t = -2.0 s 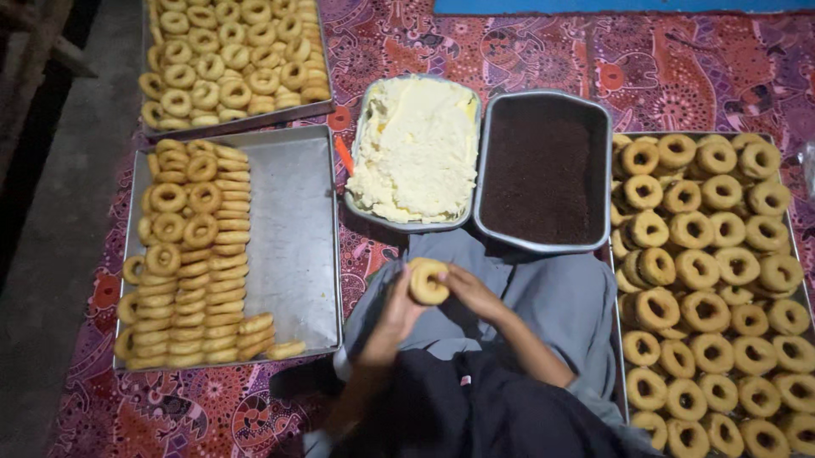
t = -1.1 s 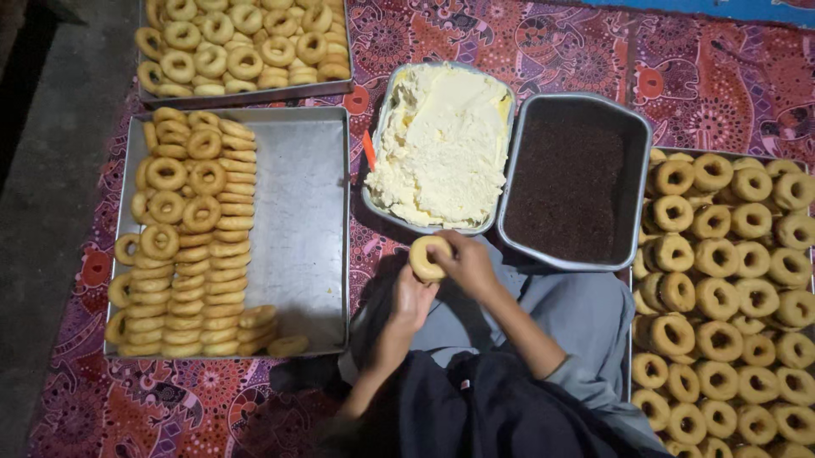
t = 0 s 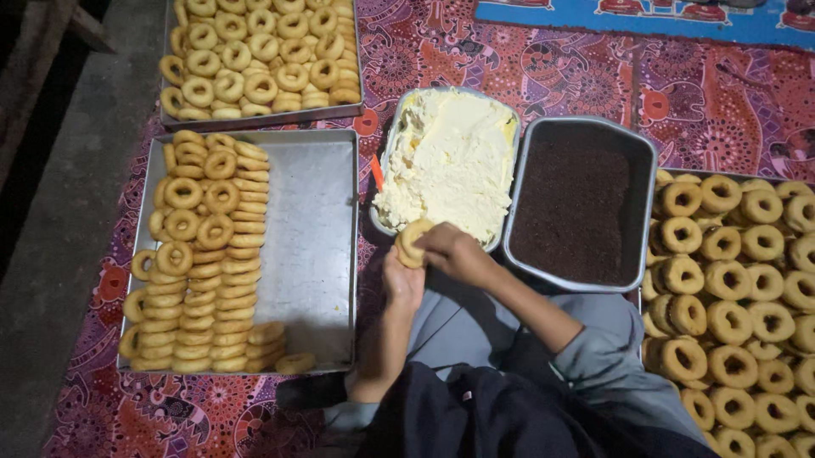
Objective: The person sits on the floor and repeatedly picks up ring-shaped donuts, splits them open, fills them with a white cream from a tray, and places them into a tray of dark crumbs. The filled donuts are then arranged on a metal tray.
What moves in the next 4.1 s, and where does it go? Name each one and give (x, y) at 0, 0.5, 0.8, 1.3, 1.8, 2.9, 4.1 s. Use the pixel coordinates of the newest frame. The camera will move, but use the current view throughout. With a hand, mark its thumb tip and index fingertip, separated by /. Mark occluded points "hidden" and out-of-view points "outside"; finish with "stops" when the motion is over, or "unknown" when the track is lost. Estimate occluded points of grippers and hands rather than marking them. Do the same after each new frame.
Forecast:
pale golden ring donut: (416, 238) (427, 222) (433, 230) (607, 221) (592, 209) (793, 356) (780, 354)
golden ring donut: (409, 254) (412, 251) (420, 248) (557, 220) (561, 224) hidden hidden
golden ring donut: (266, 332) (266, 332) (266, 332) hidden hidden hidden (437, 258)
left hand: (393, 249)/(409, 234) (391, 248)/(407, 234) (405, 243)/(419, 228) (556, 228)/(550, 223) (542, 215)/(557, 210) (441, 266)/(441, 263) (411, 247)/(439, 241)
right hand: (432, 253)/(425, 238) (433, 240)/(429, 227) (445, 248)/(440, 235) (602, 231)/(600, 227) (591, 226)/(596, 214) (792, 353)/(783, 353) (464, 253)/(472, 237)

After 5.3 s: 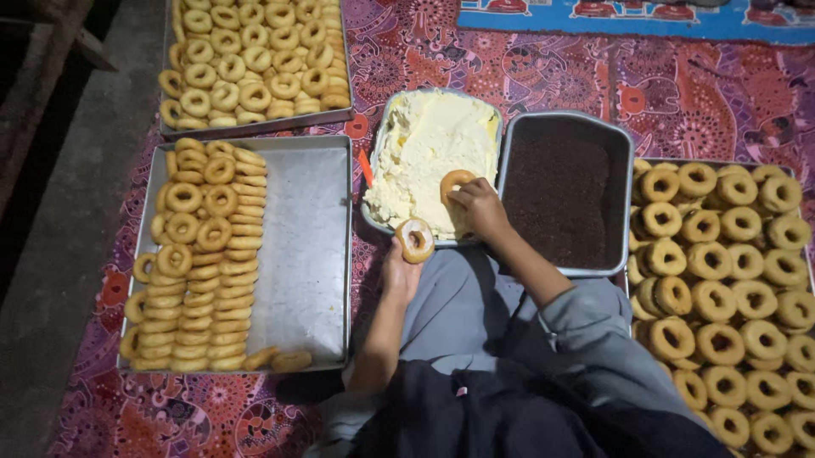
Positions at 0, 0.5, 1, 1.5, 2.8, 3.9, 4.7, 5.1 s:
browned ring donut: (458, 188) (429, 221) (462, 225) (561, 239) (794, 305) (811, 350) stops
golden ring donut: (414, 240) (423, 244) (432, 229) (522, 232) (773, 311) hidden hidden hidden
pale golden ring donut: (292, 361) (292, 361) (292, 361) (292, 361) hidden (383, 311) (441, 191) (412, 221)
golden ring donut: (261, 359) (261, 359) (261, 359) (261, 359) hidden (375, 319) (407, 261) (405, 246)
left hand: (394, 240)/(412, 228) (408, 235)/(421, 224) (417, 230)/(431, 218) (521, 235)/(520, 236) (472, 221)/(472, 211) (370, 297)/(381, 303) (384, 251)/(408, 246) (384, 240)/(405, 229)
right hand: (448, 217)/(442, 201) (443, 238)/(435, 220) (465, 246)/(460, 229) (560, 238)/(563, 229) (808, 317)/(800, 315) (519, 287)/(521, 263) (441, 213)/(438, 203) (424, 242)/(422, 230)

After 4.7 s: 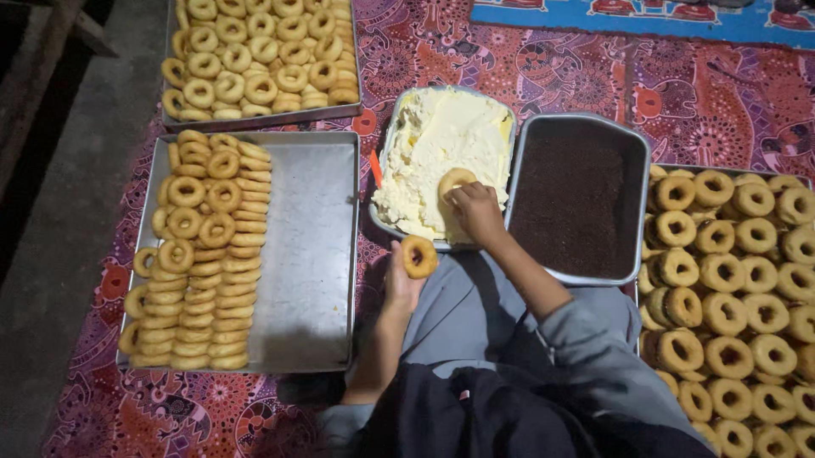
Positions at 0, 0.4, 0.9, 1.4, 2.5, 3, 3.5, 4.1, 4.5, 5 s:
pale golden ring donut: (457, 187) (427, 218) (440, 204) (462, 218) (593, 231) (577, 206) (653, 266) (692, 387) (695, 377) (689, 390)
golden ring donut: (418, 257) (416, 242) (422, 240) (420, 239) (569, 219) (577, 217) (654, 280) (692, 399) (695, 392) hidden
half-filled metal donut tray: (246, 248) (246, 248) (246, 248) (246, 248) (246, 248) (246, 248) (246, 248) (260, 238) (254, 256) (249, 257)
left hand: (393, 245)/(417, 241) (393, 234)/(414, 223) (399, 237)/(415, 223) (394, 232)/(416, 222) (553, 233)/(550, 224) (539, 211)/(556, 208) (552, 220)/(549, 211) (359, 277)/(344, 272) (361, 295)/(355, 291) (360, 297)/(357, 295)
right hand: (453, 208)/(450, 199) (436, 238)/(434, 225) (444, 223)/(439, 212) (458, 244)/(453, 233) (597, 237)/(595, 228) (590, 230)/(588, 218) (653, 282)/(650, 279) (692, 378)/(691, 380) (701, 370)/(705, 384) (657, 306)/(676, 297)

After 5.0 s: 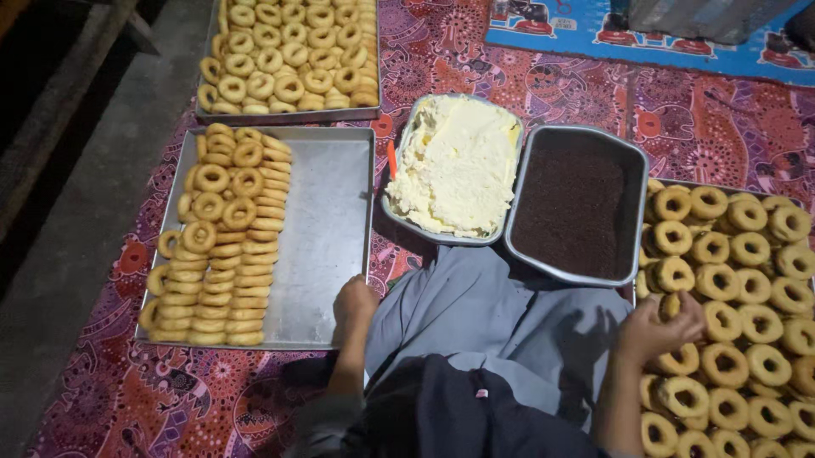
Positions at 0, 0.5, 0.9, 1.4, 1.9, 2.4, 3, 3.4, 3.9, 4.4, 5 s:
golden ring donut: hidden hidden hidden hidden (278, 283) (356, 256) (455, 293) (493, 212) (436, 215) (426, 207) (432, 193)
golden ring donut: hidden hidden hidden hidden (272, 294) (338, 263) (427, 292) (436, 235) (408, 235) (411, 233) (423, 234)
golden ring donut: hidden hidden hidden (278, 285) (308, 235) stops
golden ring donut: hidden hidden hidden (306, 290) (345, 258) stops
left hand: (367, 285)/(363, 284) (282, 303)/(244, 291) (265, 300)/(239, 298) (357, 293)/(333, 286) (298, 285)/(261, 274) (372, 289)/(358, 261) (416, 284)/(437, 271) (414, 220)/(448, 214) (389, 225)/(409, 220) (386, 228)/(409, 220) (399, 226)/(421, 218)
right hand: (658, 305)/(677, 296) (619, 281)/(633, 273) (604, 281)/(617, 272) (565, 277)/(566, 271) (576, 285)/(578, 279) (566, 284)/(567, 278) (468, 283)/(464, 269) (497, 214)/(497, 204) (436, 232)/(435, 217) (432, 224)/(429, 210) (433, 218)/(428, 204)

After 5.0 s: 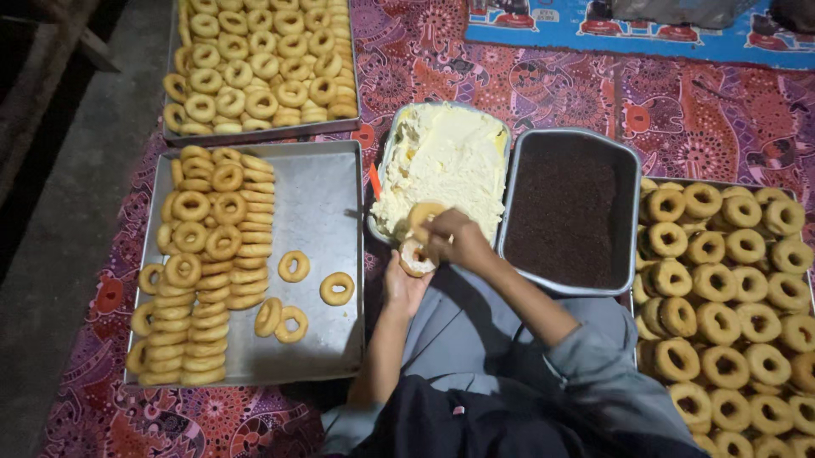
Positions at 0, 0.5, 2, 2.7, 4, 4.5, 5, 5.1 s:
golden ring donut: (427, 220) (453, 244) (589, 213) (748, 367) hidden hidden hidden hidden
golden ring donut: (418, 256) (434, 241) (550, 228) (731, 372) hidden hidden hidden hidden
golden ring donut: (293, 266) (293, 266) (293, 266) (293, 266) (296, 264) (441, 310) (416, 284) (411, 272)
golden ring donut: (336, 289) (336, 289) (336, 289) (336, 289) hidden (450, 299) (423, 266) (429, 232)
left hand: (392, 250)/(414, 239) (424, 246)/(429, 229) (537, 224)/(551, 223) (533, 247)/(530, 246) (297, 252)/(278, 276) (432, 301)/(426, 287) (404, 271)/(403, 270) (393, 264)/(403, 260)
right hand: (430, 246)/(423, 231) (460, 259)/(462, 250) (595, 229)/(599, 214) (738, 376)/(748, 371) (711, 339)/(739, 336) (478, 298)/(473, 285) (427, 271)/(434, 265) (427, 243)/(433, 232)

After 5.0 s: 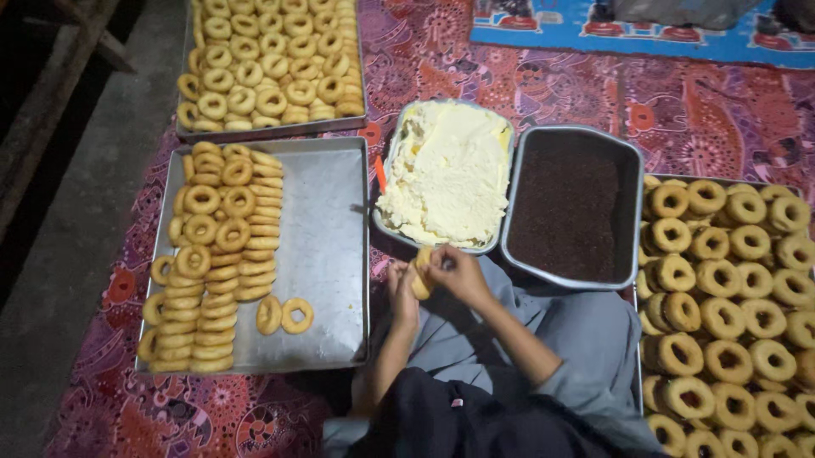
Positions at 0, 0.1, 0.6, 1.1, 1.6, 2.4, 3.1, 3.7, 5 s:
golden ring donut: (419, 281) (413, 268) (405, 249) (409, 246) (447, 251) (565, 220) (708, 316) (794, 426) hidden
golden ring donut: (427, 263) (433, 229) (434, 216) (452, 208) (454, 233) (594, 218) (720, 308) (809, 422) hidden
golden ring donut: (269, 314) (269, 314) (269, 314) (269, 314) (269, 314) (269, 314) (269, 314) (269, 314) (380, 284)
left hand: (407, 268)/(407, 266) (397, 261)/(407, 257) (385, 243)/(405, 234) (391, 246)/(408, 236) (426, 242)/(442, 231) (537, 220)/(553, 218) (512, 219)/(510, 204) (300, 333)/(302, 335) (382, 283)/(365, 276)
right hand: (430, 267)/(437, 262) (430, 240)/(436, 229) (435, 232)/(432, 220) (440, 225)/(440, 216) (467, 252)/(467, 237) (596, 230)/(602, 217) (724, 325)/(716, 318) outside/(802, 414) (487, 306)/(488, 295)

